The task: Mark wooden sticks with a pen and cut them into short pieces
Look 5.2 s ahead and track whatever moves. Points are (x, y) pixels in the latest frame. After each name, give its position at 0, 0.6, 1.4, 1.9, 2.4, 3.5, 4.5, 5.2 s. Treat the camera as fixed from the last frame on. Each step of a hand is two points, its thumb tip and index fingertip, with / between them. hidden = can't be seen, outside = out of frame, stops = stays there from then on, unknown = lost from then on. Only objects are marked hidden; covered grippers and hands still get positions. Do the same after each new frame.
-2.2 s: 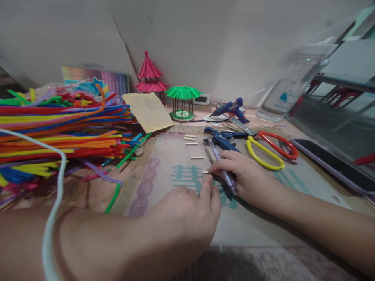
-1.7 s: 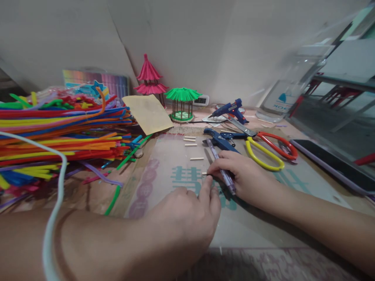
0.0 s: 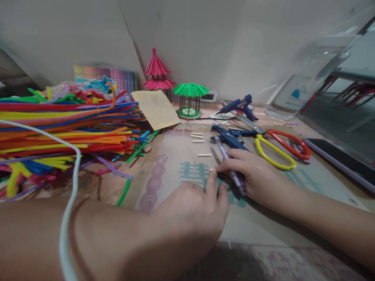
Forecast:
purple pen: (230, 165) (271, 167) (280, 175) (279, 174) (279, 175) (280, 177) (316, 117) (348, 125)
longer wooden stick: (214, 170) (222, 169) stops
left hand: (208, 204)/(221, 185) (202, 199)/(220, 183) (201, 204)/(217, 185) (204, 202)/(219, 185) (206, 205)/(219, 185) (204, 205)/(218, 187) (192, 201)/(216, 185) (192, 196)/(220, 184)
right hand: (230, 171)/(218, 176) (250, 158)/(234, 150) (235, 160)/(248, 168) (234, 164)/(248, 171) (234, 164)/(248, 171) (233, 165)/(248, 172) (353, 69)/(344, 108) outside

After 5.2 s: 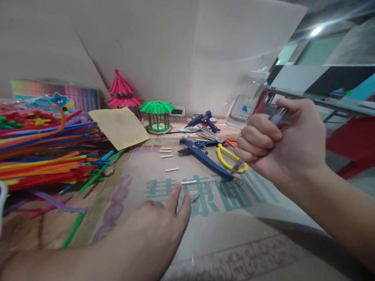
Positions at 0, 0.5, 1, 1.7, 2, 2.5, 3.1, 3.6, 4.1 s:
purple pen: (259, 140) (248, 146) (217, 175) (201, 190) (198, 188) (189, 179) stops
longer wooden stick: (189, 183) (189, 183) (189, 183) (182, 186) (179, 184) (174, 177) stops
left hand: (158, 220)/(189, 199) (161, 223)/(186, 201) (166, 224)/(184, 201) (173, 224)/(189, 198) (169, 220)/(189, 195) (170, 210)/(183, 191) (173, 208)/(184, 192) (169, 207)/(182, 191) (168, 210)/(183, 193)
right hand: (272, 96)/(286, 134) (240, 119)/(229, 148) (196, 172)/(195, 171) (190, 189)/(185, 192) (186, 186)/(181, 190) (181, 179)/(174, 180) (181, 180)/(175, 182) stops

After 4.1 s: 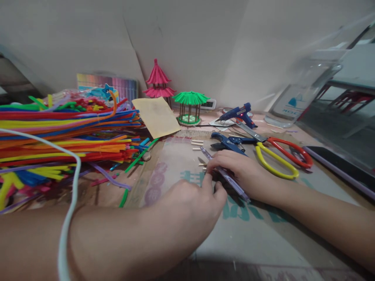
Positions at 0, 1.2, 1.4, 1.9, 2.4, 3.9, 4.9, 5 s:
purple pen: (225, 175) (252, 168) (256, 166) (260, 164) (259, 164) (259, 166) stops
longer wooden stick: (207, 169) (215, 168) stops
left hand: (201, 201)/(217, 187) (219, 200)/(220, 181) (218, 203)/(220, 184) (215, 194)/(219, 178) (196, 196)/(211, 180) (216, 200)/(218, 182) (219, 206)/(222, 186) (218, 210)/(221, 188)
right hand: (215, 174)/(209, 175) (222, 160)/(230, 162) (226, 154)/(234, 163) (222, 158)/(235, 165) stops

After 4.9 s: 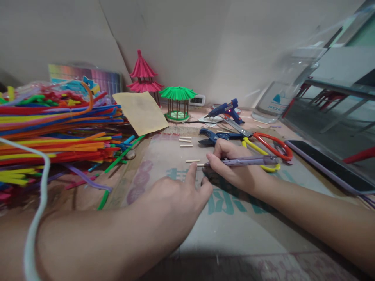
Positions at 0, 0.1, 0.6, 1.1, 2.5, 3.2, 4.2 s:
purple pen: (243, 162) (243, 162) (243, 163) (242, 162) (250, 158) (233, 189) (194, 211)
left hand: (205, 204)/(208, 183) (204, 207)/(208, 185) (195, 206)/(200, 188) (197, 189)/(208, 176) (193, 188)/(206, 180) (228, 226)/(234, 201) outside
right hand: (207, 156)/(220, 163) (207, 155)/(220, 163) (208, 156)/(220, 164) (208, 156)/(220, 163) (211, 151)/(222, 158) (217, 175)/(199, 165) (194, 198)/(177, 154)

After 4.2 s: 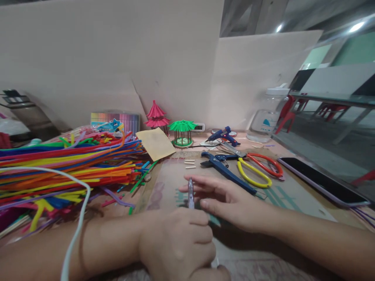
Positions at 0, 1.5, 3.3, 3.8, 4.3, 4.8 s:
purple pen: (199, 219) (222, 188) (241, 163) (217, 170) stops
left hand: outside/(219, 273) (199, 183)/(198, 183) unknown
right hand: (197, 206)/(185, 175) (213, 180)/(213, 178) (219, 160)/(209, 160) (208, 174)/(202, 171) (215, 175)/(211, 172) (218, 175)/(211, 171)

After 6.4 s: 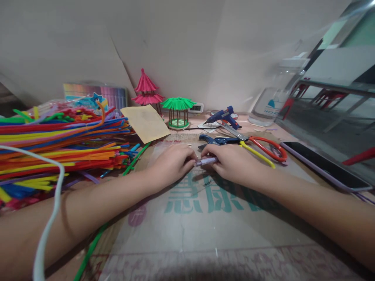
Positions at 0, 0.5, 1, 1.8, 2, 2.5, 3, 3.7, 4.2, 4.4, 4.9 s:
purple pen: (207, 161) (205, 163) (207, 161) (206, 162) (206, 162) (208, 159) (211, 158) (265, 119) (288, 115) (284, 121) (208, 155)
left hand: (195, 162)/(194, 164) (195, 161)/(192, 164) (195, 163)/(192, 164) (195, 161)/(194, 164) (195, 162)/(193, 165) (196, 162)/(192, 165) (196, 161)/(194, 163) (158, 155)/(149, 157) unknown
right hand: (208, 162)/(205, 160) (209, 160)/(204, 160) (209, 161)/(206, 161) (207, 160)/(203, 159) (207, 160)/(203, 158) (209, 159)/(206, 160) (213, 158)/(206, 156) (279, 62)/(260, 106) (324, 46)/(320, 99) (299, 53)/(292, 104) (206, 163)/(197, 160)

